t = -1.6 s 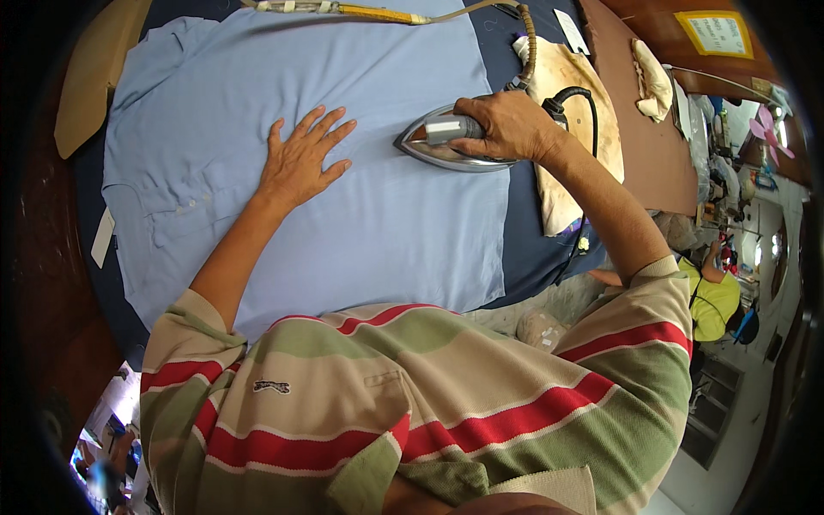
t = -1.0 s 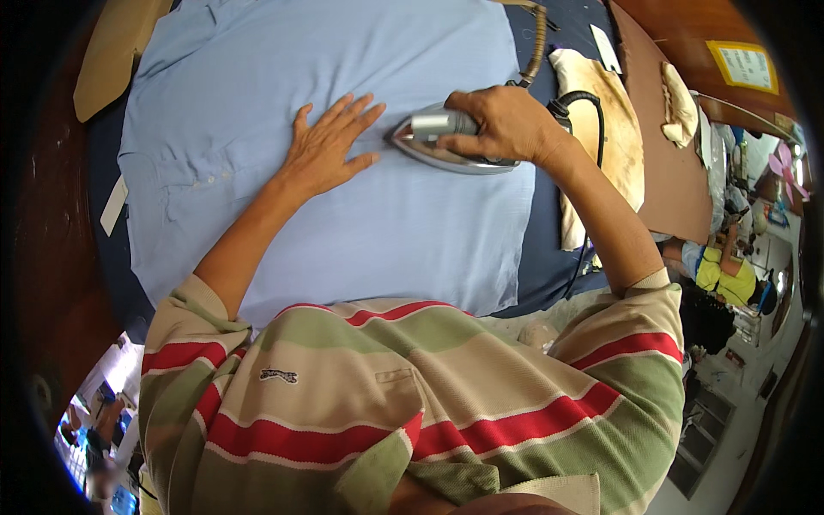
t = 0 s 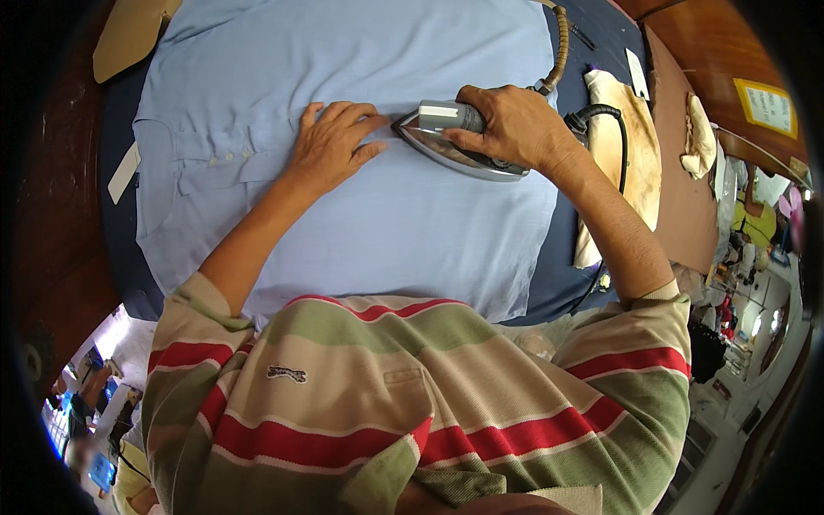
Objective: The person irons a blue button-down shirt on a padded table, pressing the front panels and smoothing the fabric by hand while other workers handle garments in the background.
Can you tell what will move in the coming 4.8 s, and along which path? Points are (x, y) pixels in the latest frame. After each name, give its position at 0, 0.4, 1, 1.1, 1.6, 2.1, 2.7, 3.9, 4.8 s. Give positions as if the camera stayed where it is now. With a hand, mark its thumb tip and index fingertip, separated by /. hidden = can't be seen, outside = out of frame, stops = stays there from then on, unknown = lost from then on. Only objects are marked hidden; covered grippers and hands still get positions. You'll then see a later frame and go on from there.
steam iron with grey handle: (461, 139) (450, 144) (441, 147) (432, 148) (408, 138) (400, 122) (470, 155) (449, 152) (559, 183)
left hand: (375, 154)/(380, 122) (372, 155)/(377, 109) (330, 159)/(336, 118) (328, 160)/(335, 118) (327, 160)/(317, 107) (325, 159)/(312, 107) (376, 151)/(386, 107) (375, 157)/(373, 92) (362, 158)/(366, 98)
right hand: (448, 131)/(469, 107) (431, 141)/(450, 113) (422, 149)/(444, 121) (411, 141)/(439, 116) (371, 122)/(398, 98) (368, 95)/(400, 79) (460, 161)/(477, 132) (432, 142)/(464, 128) (582, 136)/(592, 151)

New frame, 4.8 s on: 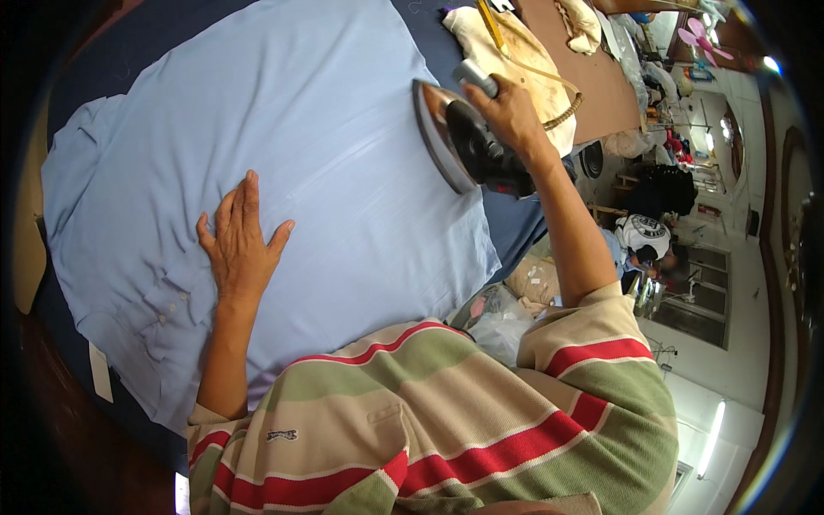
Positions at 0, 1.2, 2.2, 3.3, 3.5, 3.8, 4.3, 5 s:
steam iron with grey handle: (469, 139) (465, 121) (547, 94) stops
light blue button-down shirt: (277, 206) (277, 206) (277, 206) (258, 209) (257, 209) (257, 200) (257, 195) (249, 202)
left hand: (281, 225)/(250, 172) (277, 227)/(246, 175) (271, 207)/(253, 156) (301, 149)/(296, 126) (154, 315)/(138, 305) (135, 303)/(112, 287) unknown
right hand: (469, 86)/(484, 92) (458, 76)/(476, 74) (534, 36)/(546, 22) (393, 106)/(384, 75) (395, 94)/(386, 63) (398, 85)/(395, 51) (405, 80)/(404, 46) (385, 27)/(374, 10)

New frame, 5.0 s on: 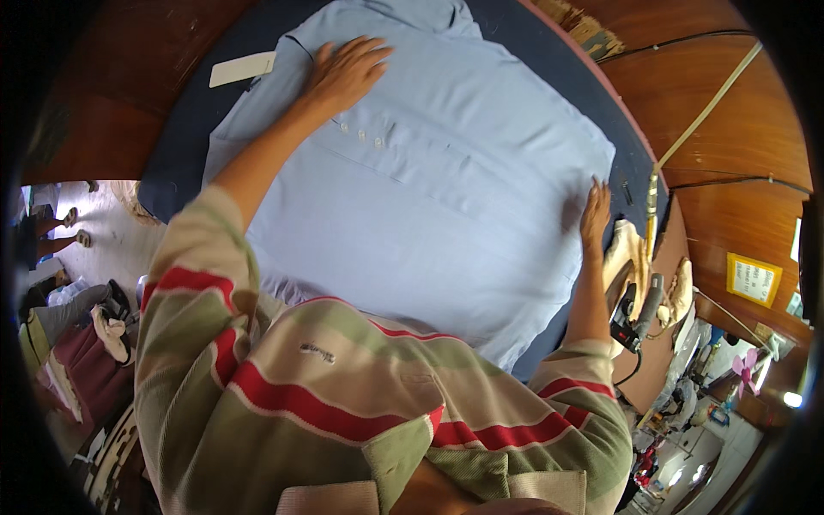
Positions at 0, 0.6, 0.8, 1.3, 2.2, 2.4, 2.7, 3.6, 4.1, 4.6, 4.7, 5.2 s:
steam iron with grey handle: (633, 309) (633, 309) (633, 309) (633, 309) (633, 309) (627, 298) (630, 302) (459, 119) (512, 162) (549, 179) (556, 181) (553, 162)
light blue button-down shirt: (425, 174) (427, 191) (413, 183) (422, 189) (422, 177) stops
left hand: (381, 70)/(388, 50) (445, 51)/(454, 25) (341, 95)/(356, 68) (324, 99)/(332, 68) (334, 96)/(347, 69) (337, 98)/(348, 72) unknown
right hand: (592, 192)/(594, 177) (593, 168)/(603, 153) (580, 229)/(597, 212) (571, 232)/(589, 216) (602, 316)/(625, 311) (642, 297)/(662, 301) (642, 291)/(648, 290) (464, 100)/(451, 67) (527, 157)/(520, 123) (557, 172)/(556, 143) (560, 173)/(559, 147) (560, 143)/(569, 127)

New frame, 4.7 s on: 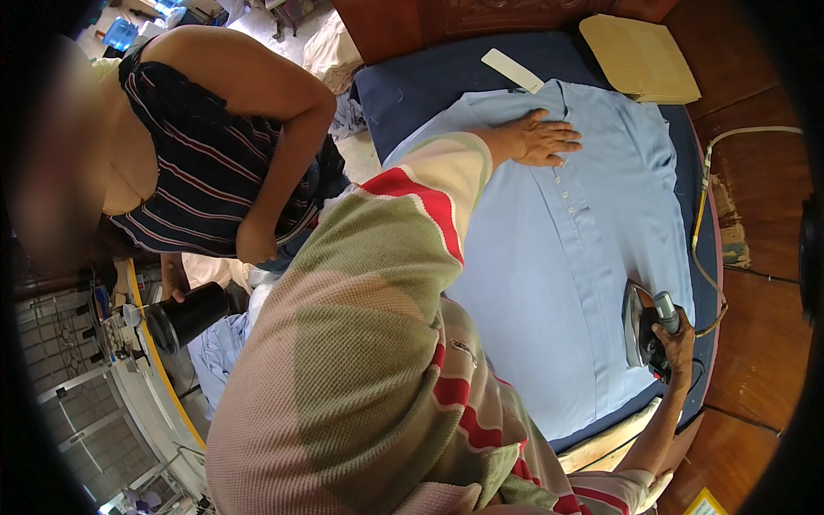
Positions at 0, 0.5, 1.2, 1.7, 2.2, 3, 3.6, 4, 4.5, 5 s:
steam iron with grey handle: (649, 332) (657, 317) (597, 275) (610, 266) (624, 240) (602, 467) (603, 463) (600, 478) stops
right hand: (654, 329)/(665, 310) (670, 307)/(681, 300) (606, 241)/(620, 259) (619, 230)/(632, 242) (631, 203)/(645, 214) (629, 453)/(639, 453) (630, 458)/(637, 461) (606, 456)/(626, 460) outside outside

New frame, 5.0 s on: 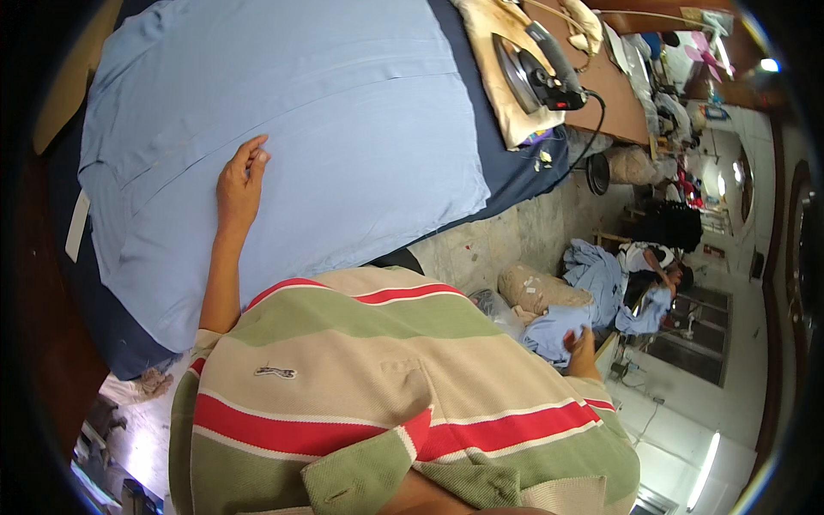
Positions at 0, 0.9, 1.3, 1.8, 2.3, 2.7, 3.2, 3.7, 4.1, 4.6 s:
steam iron with grey handle: (533, 73) (533, 73) (533, 73) (533, 73) (533, 73) (533, 73) (533, 73) (526, 70) (528, 74) (240, 120)
light blue button-down shirt: (283, 142) (264, 142) (280, 135) (276, 143) (275, 150) (280, 139) (267, 139) (267, 148) (251, 150) (243, 161)
left hand: (265, 155)/(267, 138) (190, 151)/(187, 136) (152, 161)/(130, 145) (155, 167)/(128, 151) (363, 226)/(363, 202) (418, 233)/(425, 211) (466, 214)/(472, 205) (155, 263)/(134, 267) (113, 276)/(106, 280) (129, 169)/(118, 169)
right hand: (594, 323)/(589, 326) outside (399, 43)/(407, 19) (399, 80)/(405, 48) (461, 189)/(470, 189) (464, 182)/(475, 172) (398, 67)/(398, 42) (522, 34)/(528, 20) (521, 44)/(534, 44) (217, 82)/(253, 56)

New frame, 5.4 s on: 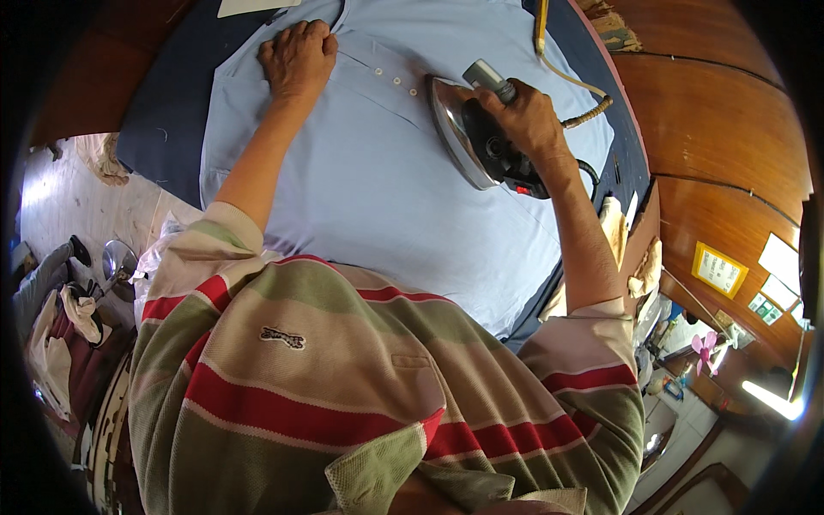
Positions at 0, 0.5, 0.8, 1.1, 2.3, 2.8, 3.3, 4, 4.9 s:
steam iron with grey handle: (483, 135) (443, 52) (388, 29) (395, 31) (425, 45) (485, 123) (467, 97) (446, 48) (523, 212)
left hand: (327, 37)/(320, 40) (311, 26)/(312, 22) (444, 153)/(453, 139) (463, 175)/(473, 165) (459, 177)/(467, 173) (359, 40)/(372, 12) (358, 39)/(371, 8) (354, 37)/(359, 9) (366, 21)/outside
right hand: (482, 89)/(501, 102) (426, 18)/(448, 4) (360, 3)/outside (367, 8)/outside (409, 31)/(421, 16) (484, 104)/(501, 98) (457, 69)/(473, 65) (421, 24)/(440, 3) (535, 195)/(546, 188)

